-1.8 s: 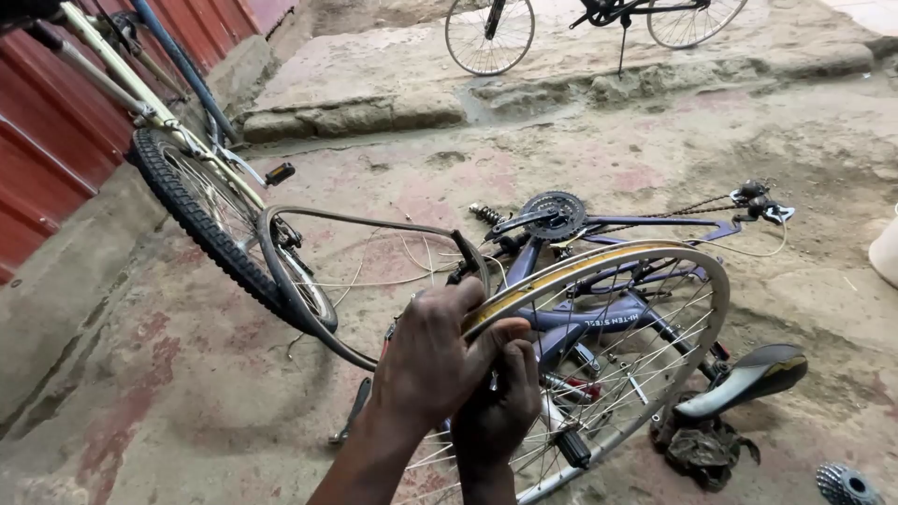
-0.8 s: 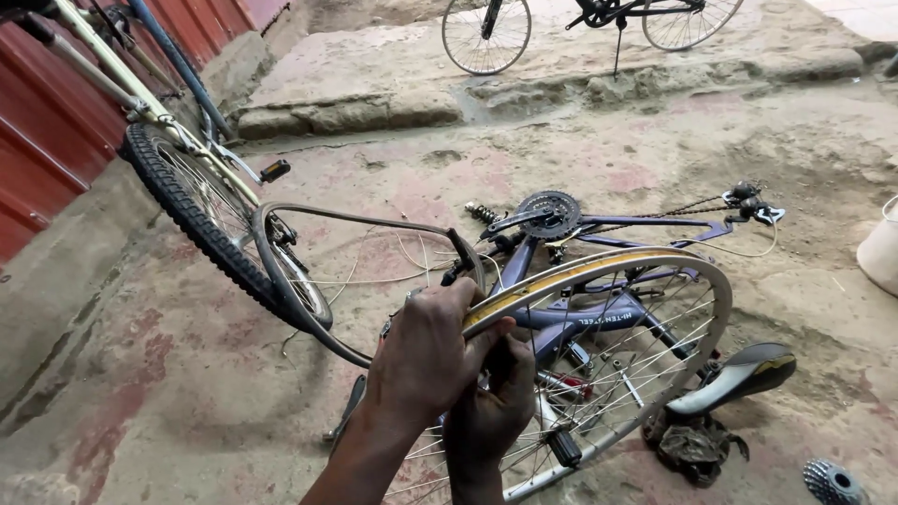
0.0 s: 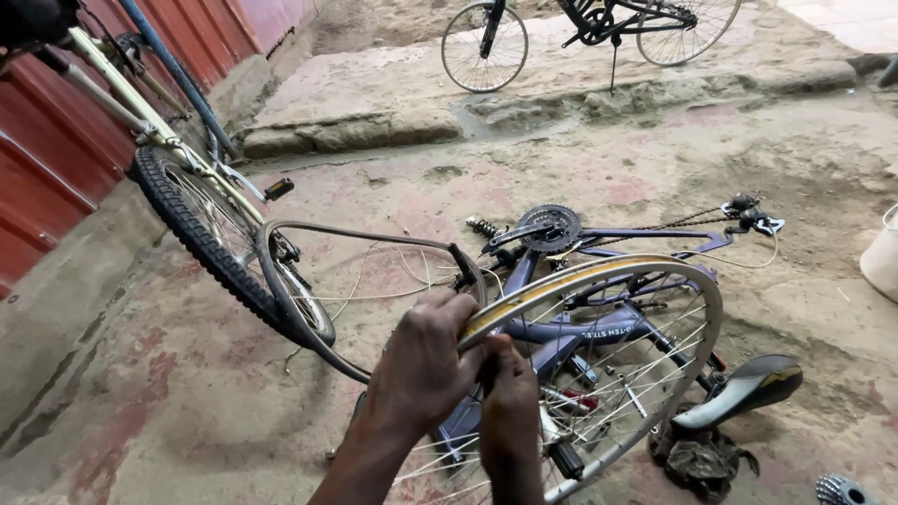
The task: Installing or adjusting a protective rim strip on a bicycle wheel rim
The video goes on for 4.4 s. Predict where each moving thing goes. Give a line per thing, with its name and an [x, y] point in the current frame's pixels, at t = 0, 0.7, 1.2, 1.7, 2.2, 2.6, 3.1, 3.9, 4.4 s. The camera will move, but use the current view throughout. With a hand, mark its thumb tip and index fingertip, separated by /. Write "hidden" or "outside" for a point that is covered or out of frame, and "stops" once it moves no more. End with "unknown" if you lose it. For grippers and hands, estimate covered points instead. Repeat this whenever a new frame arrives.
left hand: [505, 339]/[474, 342] [504, 346]/[494, 322] [518, 339]/[474, 332] [527, 342]/[493, 329] [514, 358]/[497, 343] [516, 340]/[479, 329] [506, 373]/[504, 344] [526, 325]/[473, 344] [491, 327]/[498, 338]
right hand: [506, 342]/[463, 352] [501, 337]/[479, 363] [482, 367]/[491, 340] [480, 354]/[483, 359] [488, 343]/[458, 339] [472, 361]/[491, 356] [505, 339]/[467, 357] [474, 353]/[482, 347] [500, 331]/[466, 364]

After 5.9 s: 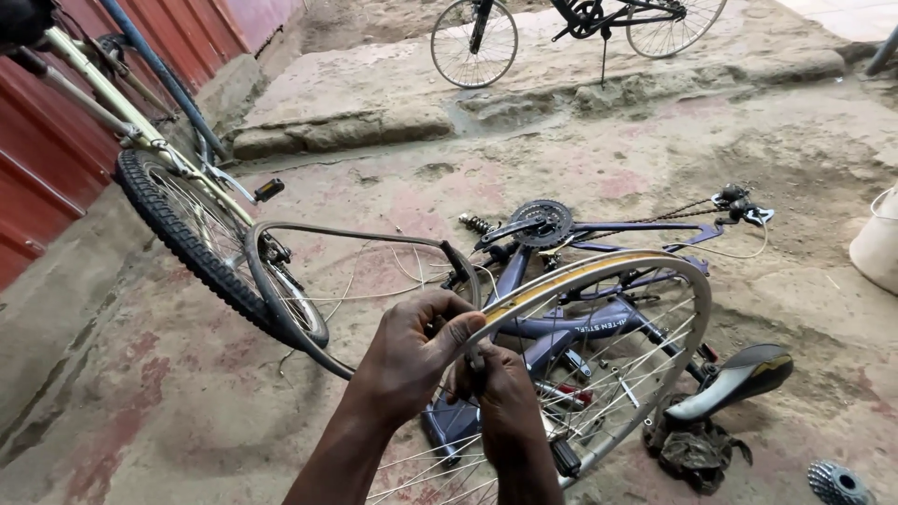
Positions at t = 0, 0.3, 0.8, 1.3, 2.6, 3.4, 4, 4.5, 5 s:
silver spoked bicycle wheel with yellow rim strip: [554, 394] [544, 388] [537, 384] [541, 383] [530, 381] [534, 387] stops
small metal spoke wrench: [476, 361] [464, 347] [462, 344] [464, 342] [454, 339] [461, 348] stops
left hand: [483, 324]/[481, 333] [470, 311]/[464, 330] [468, 304]/[458, 329] [471, 303]/[460, 333] [451, 300]/[453, 321] [464, 310]/[471, 316] [470, 316]/[481, 318] [464, 306]/[459, 336] [468, 313]/[474, 318]
right hand: [481, 334]/[462, 374] [458, 363]/[471, 339] [448, 361]/[469, 333] [447, 361]/[469, 332] [437, 366]/[474, 331] [477, 325]/[445, 359] [468, 329]/[456, 371] [441, 365]/[472, 337] [481, 329]/[450, 367]

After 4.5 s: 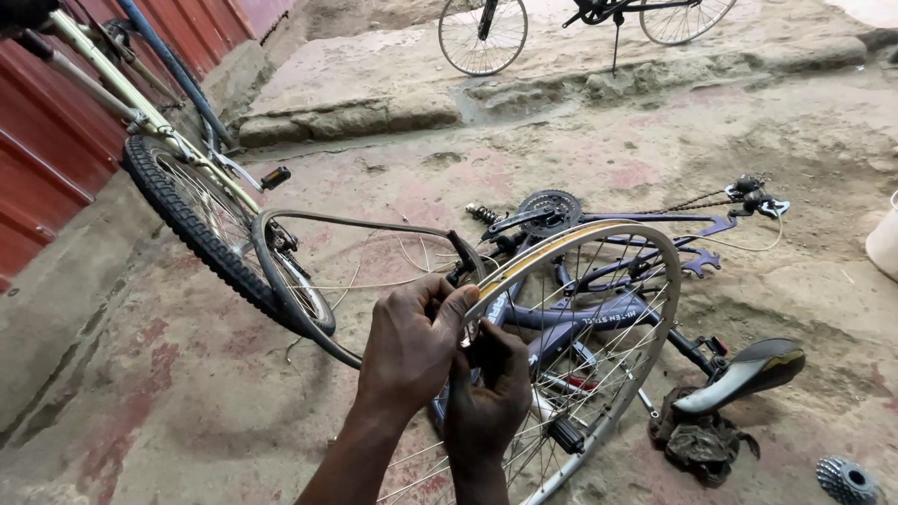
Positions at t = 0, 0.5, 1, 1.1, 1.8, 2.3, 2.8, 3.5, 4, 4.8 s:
left hand: [472, 294]/[465, 324] [475, 301]/[481, 306] [471, 297]/[465, 325] [472, 295]/[465, 325] [477, 302]/[479, 317] [480, 292]/[463, 320] [477, 302]/[484, 312] [479, 299]/[466, 325] [475, 301]/[483, 316] [476, 297]/[478, 301]
right hand: [448, 353]/[478, 325] [488, 317]/[456, 355] [448, 358]/[479, 324] [448, 351]/[477, 323] [502, 321]/[458, 357] [460, 341]/[469, 320] [489, 317]/[453, 351] [491, 348]/[460, 357] [485, 318]/[458, 357] [496, 322]/[457, 343]

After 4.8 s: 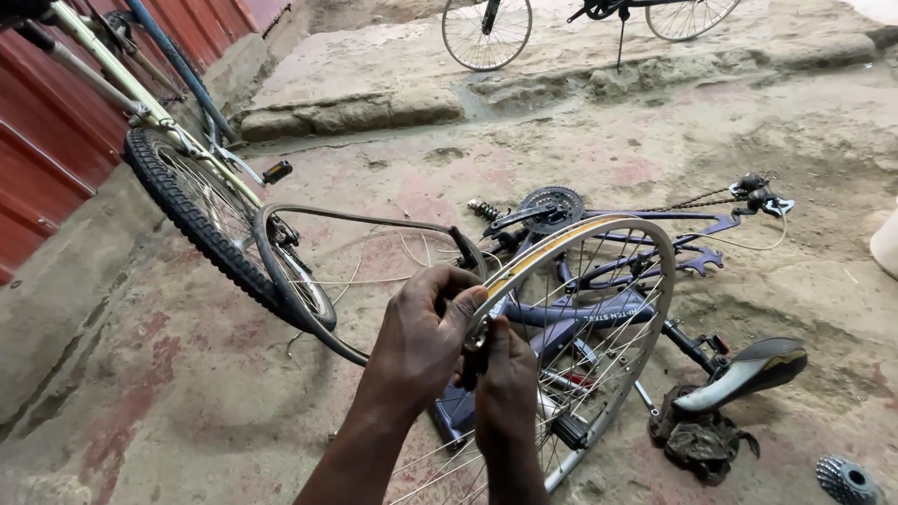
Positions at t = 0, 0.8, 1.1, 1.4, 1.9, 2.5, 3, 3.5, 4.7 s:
silver spoked bicycle wheel with yellow rim strip: [543, 373] [544, 373] [544, 375] [554, 380] [547, 374] [549, 376] [535, 370] [535, 377] [532, 392]
left hand: [482, 294]/[484, 298] [481, 292]/[466, 318] [479, 297]/[477, 306] [490, 302]/[483, 320] [489, 297]/[465, 322] [485, 298]/[477, 318] [471, 287]/[470, 311] [457, 302]/[477, 278] [474, 304]/[482, 297]
right hand: [501, 320]/[462, 340] [471, 341]/[470, 326] [492, 321]/[459, 351] [503, 313]/[460, 349] [488, 341]/[469, 372] [494, 340]/[478, 324] [472, 340]/[478, 327] [505, 342]/[509, 323] [473, 344]/[495, 305]

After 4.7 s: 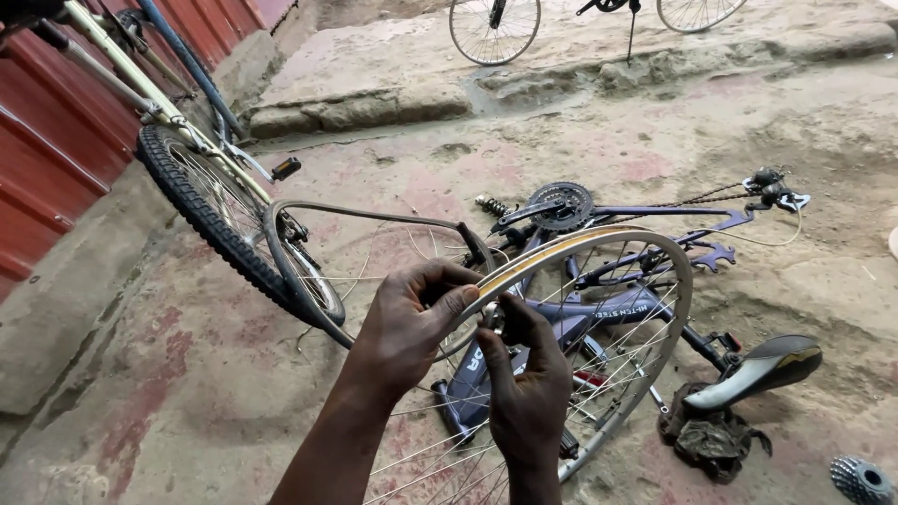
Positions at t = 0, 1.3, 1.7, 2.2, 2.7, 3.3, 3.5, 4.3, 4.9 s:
left hand: [478, 296]/[486, 289] [471, 290]/[479, 290] [474, 291]/[483, 294] [473, 292]/[482, 293] [475, 293]/[482, 293] [473, 292]/[482, 294] [474, 292]/[483, 294] [499, 301]/[487, 303] [486, 291]/[494, 309]
right hand: [477, 336]/[500, 297] [475, 328]/[491, 291] [481, 330]/[495, 295] [480, 329]/[485, 297] [478, 335]/[495, 294] [490, 328]/[489, 294] [488, 330]/[489, 293] [508, 311]/[475, 335] [508, 320]/[521, 306]

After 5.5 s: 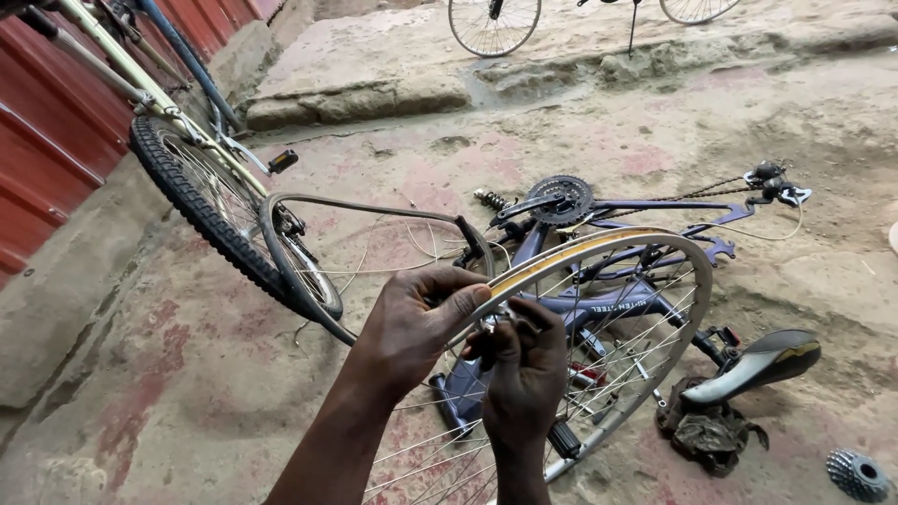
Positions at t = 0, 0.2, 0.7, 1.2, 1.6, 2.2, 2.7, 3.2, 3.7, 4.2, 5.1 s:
left hand: [489, 299]/[497, 297] [488, 302]/[500, 296] [489, 298]/[497, 304] [487, 297]/[491, 313] [488, 301]/[494, 308] [483, 294]/[488, 308] [491, 292]/[490, 303] [493, 297]/[495, 292] [489, 294]/[499, 302] [491, 295]/[499, 306] [487, 308]/[508, 279]
right hand: [500, 324]/[508, 301] [520, 312]/[491, 315] [507, 320]/[517, 308] [478, 334]/[501, 305] [515, 318]/[519, 311] [503, 320]/[481, 327] [503, 328]/[511, 311] [511, 330]/[486, 324] [499, 333]/[495, 313] [461, 350]/[506, 303] [469, 346]/[488, 308]

